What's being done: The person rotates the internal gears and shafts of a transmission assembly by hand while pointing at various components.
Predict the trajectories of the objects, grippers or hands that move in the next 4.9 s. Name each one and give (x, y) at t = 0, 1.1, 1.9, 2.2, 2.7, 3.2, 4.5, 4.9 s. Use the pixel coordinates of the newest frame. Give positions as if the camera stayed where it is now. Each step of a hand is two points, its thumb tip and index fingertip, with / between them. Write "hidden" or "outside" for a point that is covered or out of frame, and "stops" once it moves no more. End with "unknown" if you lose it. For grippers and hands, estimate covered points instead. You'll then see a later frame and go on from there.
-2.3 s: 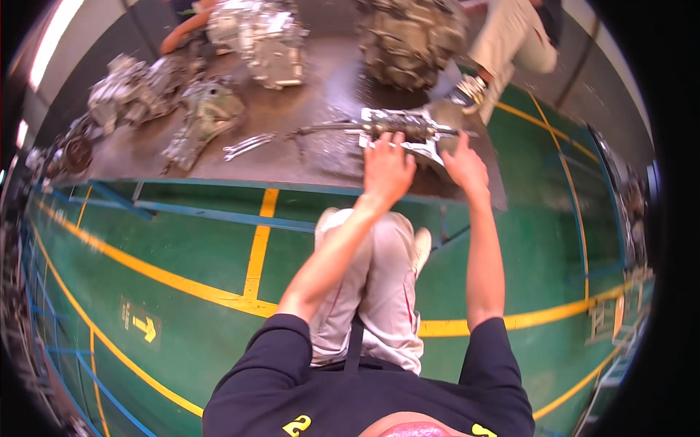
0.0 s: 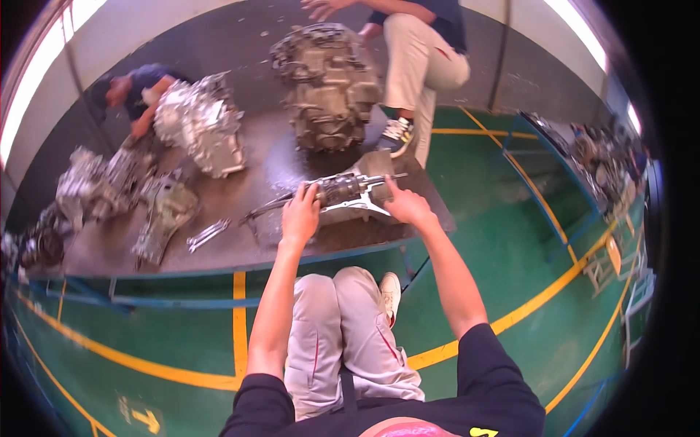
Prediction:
open transmission half-case with gears and shafts: (341, 194) (359, 185) (357, 185) (349, 184) (342, 186) (353, 185) (345, 192) (360, 188)
left hand: (318, 202)/(315, 183) (335, 194)/(329, 177) (331, 197)/(328, 181) (325, 190)/(320, 173) (307, 194)/(305, 177) (327, 190)/(317, 165) (256, 180)/(245, 168) (291, 198)/(287, 186)
right hand: (388, 205)/(392, 175) (405, 196)/(405, 166) (398, 200)/(411, 165) (398, 196)/(399, 160) (387, 203)/(384, 171) (404, 196)/(414, 164) (409, 172)/(404, 163) (419, 180)/(413, 162)

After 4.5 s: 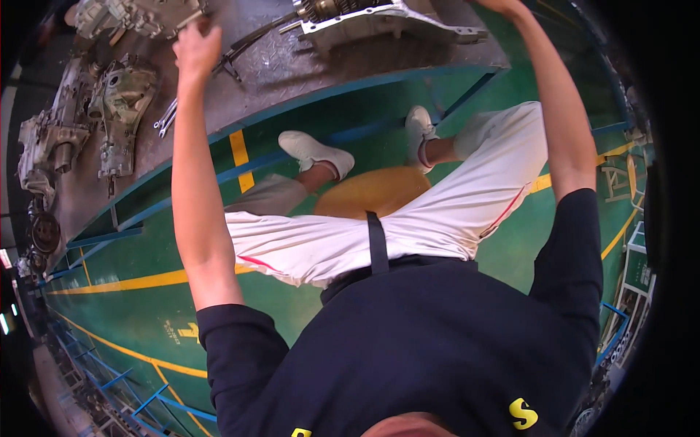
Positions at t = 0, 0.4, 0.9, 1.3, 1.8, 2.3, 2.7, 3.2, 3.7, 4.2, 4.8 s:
open transmission half-case with gears and shafts: (352, 13) (375, 6) (351, 6) stops
left hand: (217, 28)/(199, 21) (274, 34)/(264, 22) (266, 24)/(255, 29) (263, 25)/(253, 39) (237, 27)/(230, 18) (229, 41)/(227, 32) (240, 49)/(240, 35) (243, 42)/(244, 30) (241, 36)/(246, 36) (259, 35)/(251, 33) (256, 36)/(248, 35)
right hand: outside (464, 2)/outside outside outside outside outside outside outside outside outside outside

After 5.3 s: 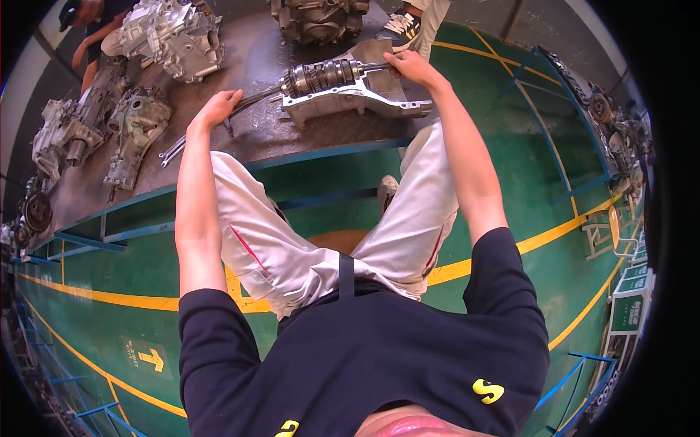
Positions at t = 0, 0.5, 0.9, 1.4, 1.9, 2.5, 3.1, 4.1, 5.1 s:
left hand: (245, 94)/(240, 97) (253, 111)/(242, 109) (254, 106)/(244, 104) (246, 102)/(241, 99) (256, 108)/(248, 101) (258, 107)/(249, 102) (256, 103)/(250, 100) (271, 98)/(273, 94) (278, 98)/(275, 92)
right hand: (383, 56)/(393, 70) (381, 68)/(383, 62) (383, 77)/(378, 64) (366, 84)/(379, 70) (387, 85)/(390, 61) (396, 93)/(399, 67) (390, 81)/(390, 59) (391, 85)/(391, 62) (405, 75)/(395, 52)

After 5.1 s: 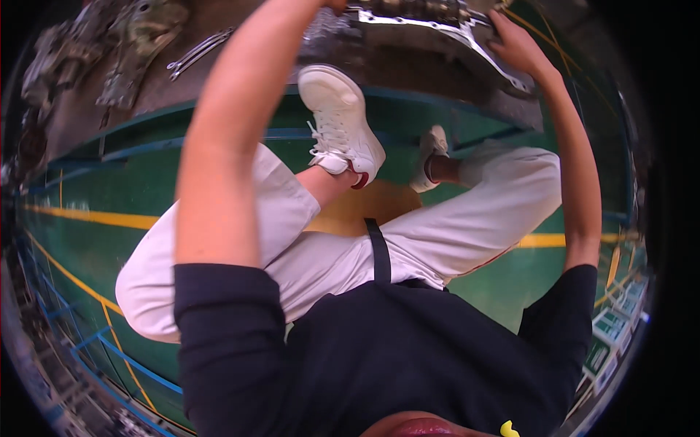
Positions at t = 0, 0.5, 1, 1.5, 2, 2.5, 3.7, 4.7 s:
open transmission half-case with gears and shafts: (410, 15) (402, 14) (400, 28) (387, 13) (394, 12) stops
left hand: (333, 13)/(329, 5) (258, 4)/outside outside (259, 4)/outside (279, 16)/(298, 1) (307, 18)/outside (325, 17)/outside (332, 9)/(324, 3)
right hand: (493, 38)/(488, 11) (467, 30)/(468, 12) (458, 23)/(459, 15) (440, 24)/(444, 10) (451, 17)/(449, 6) (458, 15)/(459, 4) (466, 35)/(468, 9) (456, 27)/(453, 15)

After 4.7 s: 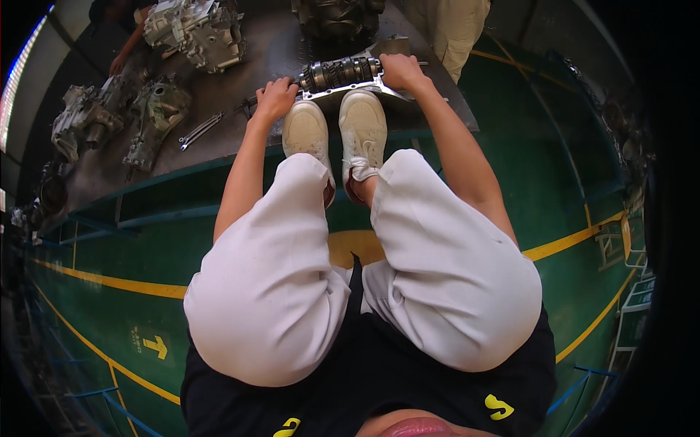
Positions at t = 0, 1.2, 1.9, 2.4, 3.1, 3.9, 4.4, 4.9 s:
left hand: (295, 86)/(290, 82) (289, 92)/(290, 85) (301, 90)/(290, 95) (299, 90)/(289, 97) (305, 88)/(292, 87) (302, 83)/(289, 91) stops
right hand: (388, 73)/(385, 64) (387, 84)/(383, 70) (389, 84)/(386, 74) (388, 85)/(385, 76) (400, 84)/(396, 74) (399, 80)/(395, 69) (398, 79)/(394, 67) (392, 76)/(387, 64)

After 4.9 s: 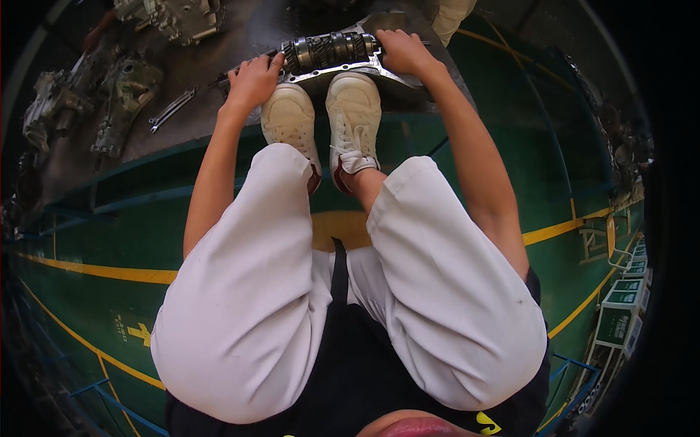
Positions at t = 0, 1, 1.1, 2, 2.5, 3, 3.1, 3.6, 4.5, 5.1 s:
open transmission half-case with gears and shafts: (327, 54) (329, 49) (328, 48) (327, 51) (317, 50) (313, 48) (309, 48) (313, 53) (299, 37) (333, 52)
left hand: (280, 58)/(269, 66) (277, 57)/(268, 59) (273, 57)/(266, 57) (273, 63)/(272, 55) (263, 66)/(269, 54) (263, 60)/(267, 50) (260, 55)/(260, 52) (266, 58)/(258, 54) (265, 52)/(254, 49) (273, 66)/(263, 63)
right hand: (385, 53)/(380, 40) (385, 51)/(379, 37) (387, 48)/(384, 35) (388, 59)/(394, 34) (381, 55)/(388, 32) (384, 53)/(391, 35) (381, 52)/(389, 35) (377, 58)/(383, 40) (375, 47)/(384, 25) (379, 59)/(384, 35)

